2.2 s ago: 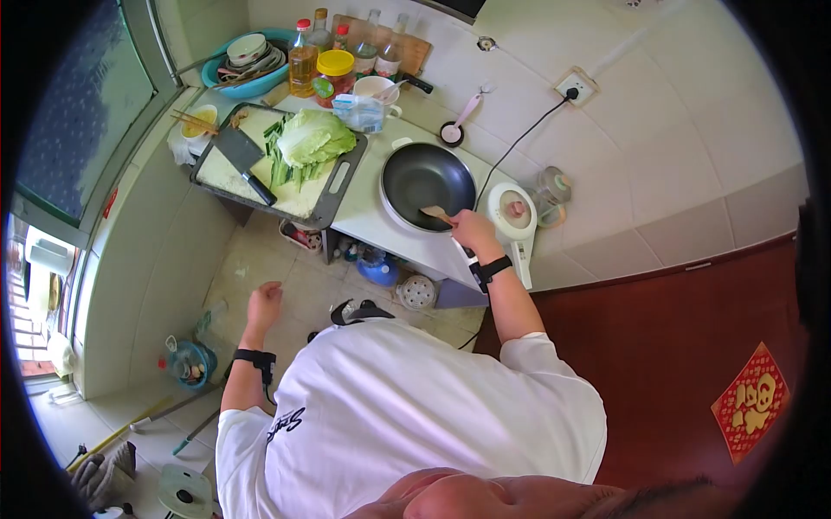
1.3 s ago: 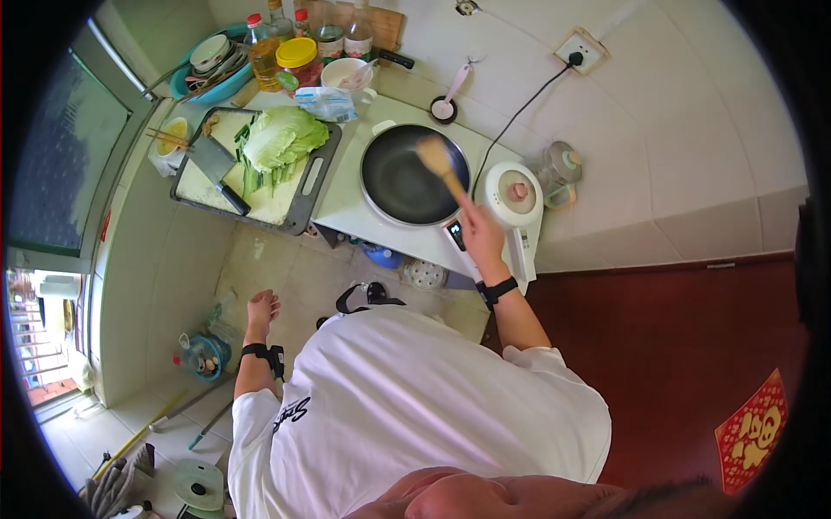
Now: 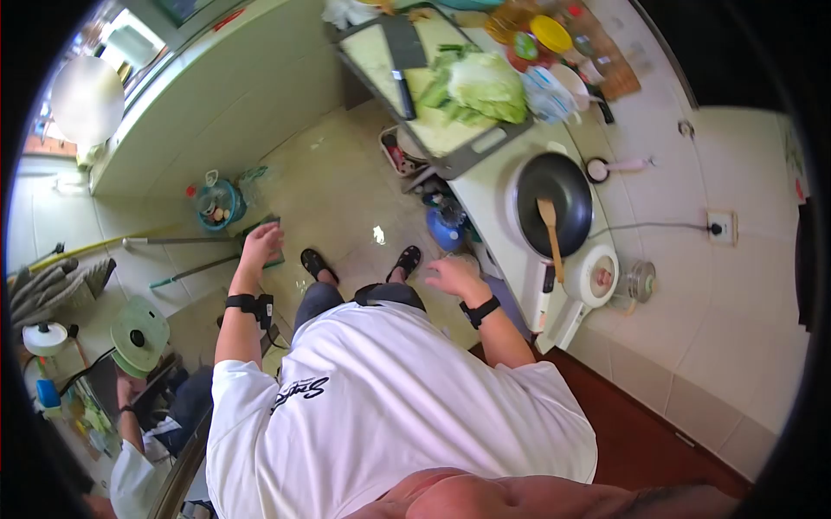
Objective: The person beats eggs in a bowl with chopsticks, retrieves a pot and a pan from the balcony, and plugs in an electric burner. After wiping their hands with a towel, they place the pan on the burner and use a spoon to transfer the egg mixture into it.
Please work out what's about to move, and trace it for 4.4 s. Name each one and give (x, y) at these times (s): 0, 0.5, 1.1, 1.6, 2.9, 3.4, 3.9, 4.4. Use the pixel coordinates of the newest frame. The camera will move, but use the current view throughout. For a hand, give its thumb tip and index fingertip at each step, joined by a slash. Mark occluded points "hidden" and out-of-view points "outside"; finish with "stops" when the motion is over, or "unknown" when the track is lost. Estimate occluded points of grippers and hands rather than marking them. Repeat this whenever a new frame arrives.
gray towel: (55, 288) (55, 288) (39, 298) (41, 303) (48, 277) (60, 287) (56, 286) (45, 289)
left hand: (275, 228)/(280, 224) (189, 211)/(186, 199) (73, 293)/(67, 303) (79, 310)/(74, 293) (64, 295)/(57, 287) (68, 314)/(63, 294) (59, 290)/(64, 273) (63, 297)/(61, 281)
right hand: (429, 279)/(430, 264) (305, 230)/(307, 215) (87, 263)/(72, 251) (74, 311)/(63, 309) (81, 267)/(70, 282) (67, 311)/(56, 302) (84, 271)/(68, 273) (81, 326)/(62, 302)

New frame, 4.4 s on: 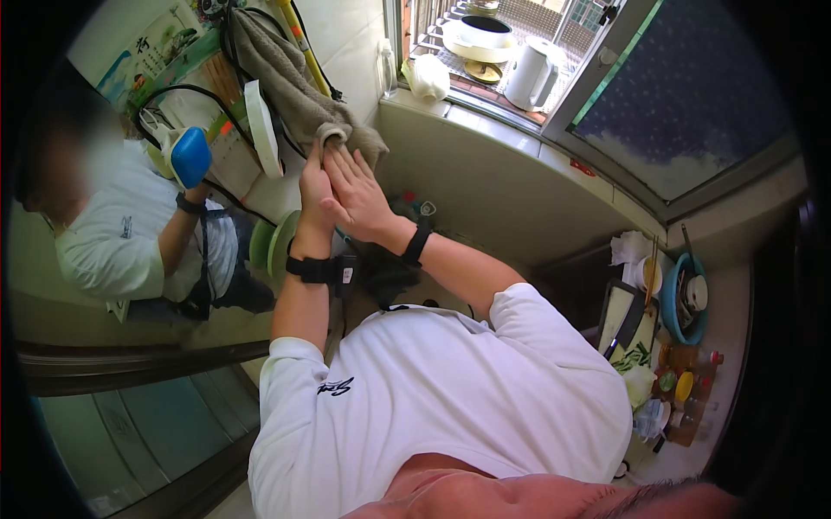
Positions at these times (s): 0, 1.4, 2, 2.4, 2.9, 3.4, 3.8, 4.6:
gray towel: (296, 93) (454, 440) stops
cream enamel pot with wire handle: (549, 349) (549, 349) (549, 349) (550, 347) (552, 342) (555, 339) (557, 327) (481, 366)
cream pot lid with black knob: (553, 348) (553, 348) (553, 348) (553, 348) (555, 344) (559, 342) (561, 328) (491, 372)
left hand: (316, 142)/(332, 131) (389, 317)/(389, 313) (369, 332)/(364, 329) (373, 333)/(368, 331) (369, 343)/(366, 341) (358, 347)/(354, 346) (376, 329)/(373, 327) (502, 350)/(502, 359)
right hand: (320, 205)/(324, 154) (501, 363)/(498, 368) (539, 365)/(533, 373) (549, 368)/(544, 369) (561, 351)/(560, 353) (570, 350)/(569, 349) (568, 337)/(568, 334) (488, 375)/(495, 365)

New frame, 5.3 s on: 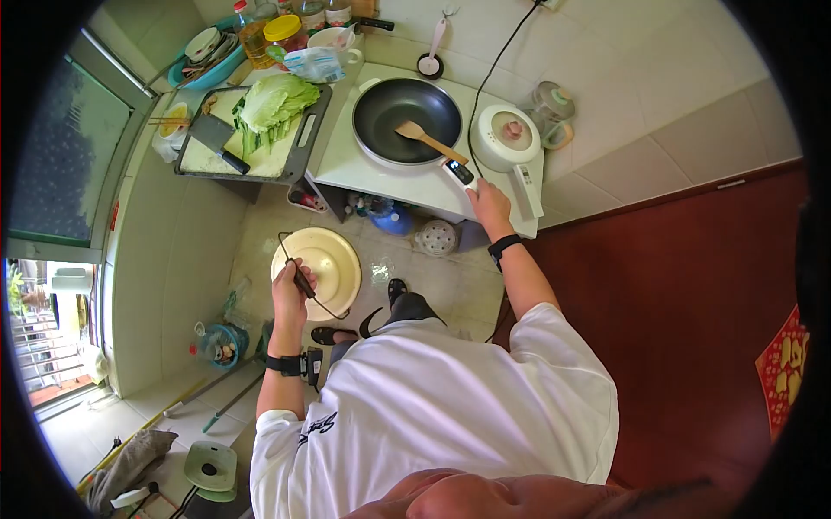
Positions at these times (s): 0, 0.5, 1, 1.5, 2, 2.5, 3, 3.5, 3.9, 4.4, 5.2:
cream enamel pot with wire handle: (316, 275) (337, 262) (350, 267) (344, 265) (347, 262) (339, 269) (343, 260) (346, 254) (343, 250) (347, 237) (382, 190)
cream pot lid with black knob: (317, 272) (339, 259) (350, 264) (406, 248) (470, 206) stops
white ladle spoon: hidden hidden hidden hidden (367, 254) (367, 254) (364, 252) (361, 249) (358, 247) (362, 225) (376, 186)
left hand: (290, 262)/(301, 261) (314, 246)/(326, 245) (331, 244)/(345, 245) (338, 236)/(349, 240) (328, 239)/(336, 242) (322, 246)/(329, 250) (329, 235)/(338, 238) (340, 222)/(348, 225) (336, 216)/(345, 212) (341, 184)/(352, 184) (357, 136)/(371, 143)
right hand: (468, 193)/(481, 185) (474, 165)/(483, 155) (350, 275)/(354, 267) (405, 251)/(408, 243) (474, 204)/(478, 199) (474, 196)/(485, 192) (361, 254)/(365, 254) (371, 242)/(372, 240) (361, 253)/(361, 249) (374, 228)/(378, 226) (391, 178)/(387, 185)

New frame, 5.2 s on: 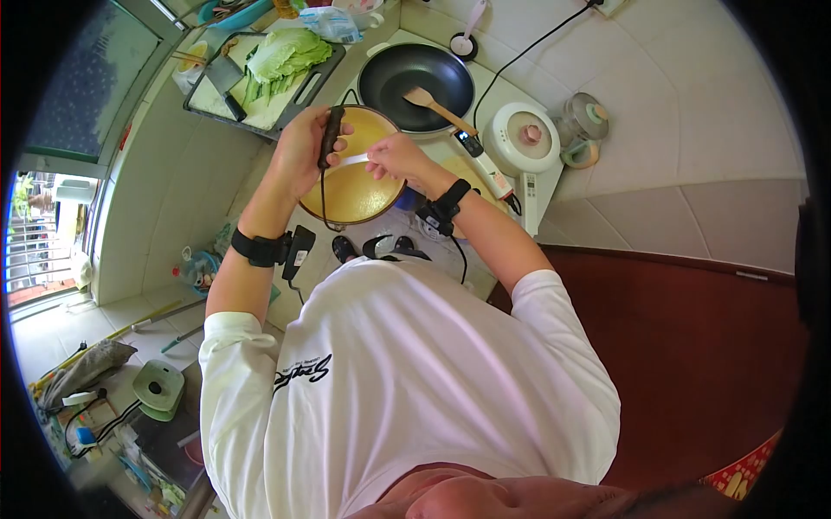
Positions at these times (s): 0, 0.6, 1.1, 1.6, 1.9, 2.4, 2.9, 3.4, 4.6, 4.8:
cream enamel pot with wire handle: (351, 166) (342, 152) (338, 147) (334, 147) (334, 146) (332, 144) (333, 143) hidden (338, 156) (339, 156)
white ladle spoon: (353, 160) (361, 135) (368, 123) (371, 119) (386, 102) (415, 78) (418, 64) (432, 61) (417, 63) (395, 105)
left hand: (325, 107)/(340, 117) (317, 88)/(337, 97) (313, 81)/(335, 90) (311, 79)/(332, 90) (312, 77)/(327, 88) (311, 84)/(329, 93) (312, 86)/(331, 94) unknown
right hand: (369, 155)/(366, 161) (392, 133)/(387, 135) (410, 123)/(404, 123) (418, 121)/(411, 121) (443, 109)/(436, 109) (447, 83)/(445, 83) (444, 92)/(442, 81) (460, 98)/(454, 83) (473, 88)/(463, 87) (457, 117)/(448, 115)

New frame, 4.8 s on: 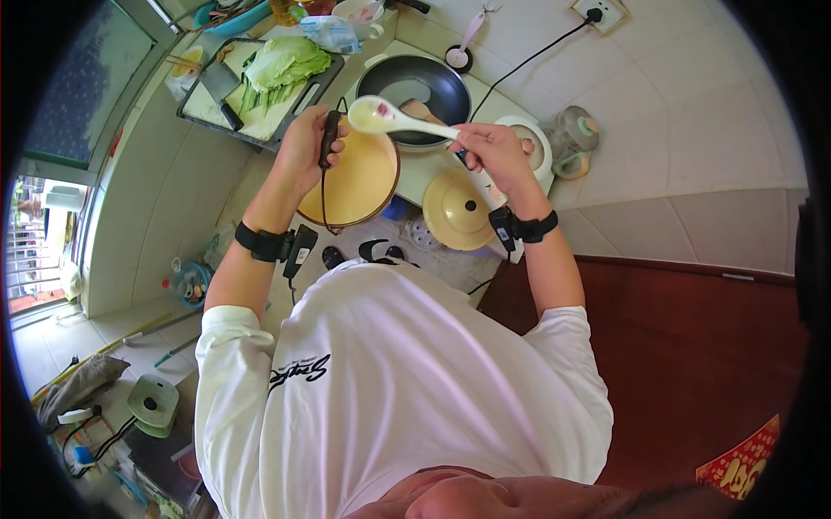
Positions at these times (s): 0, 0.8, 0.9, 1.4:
white ladle spoon: (400, 121) (349, 173) (349, 175) (340, 181)
right hand: (462, 134)/(452, 132) (358, 174)/(357, 175) (359, 174)/(358, 178) (366, 174)/(363, 178)

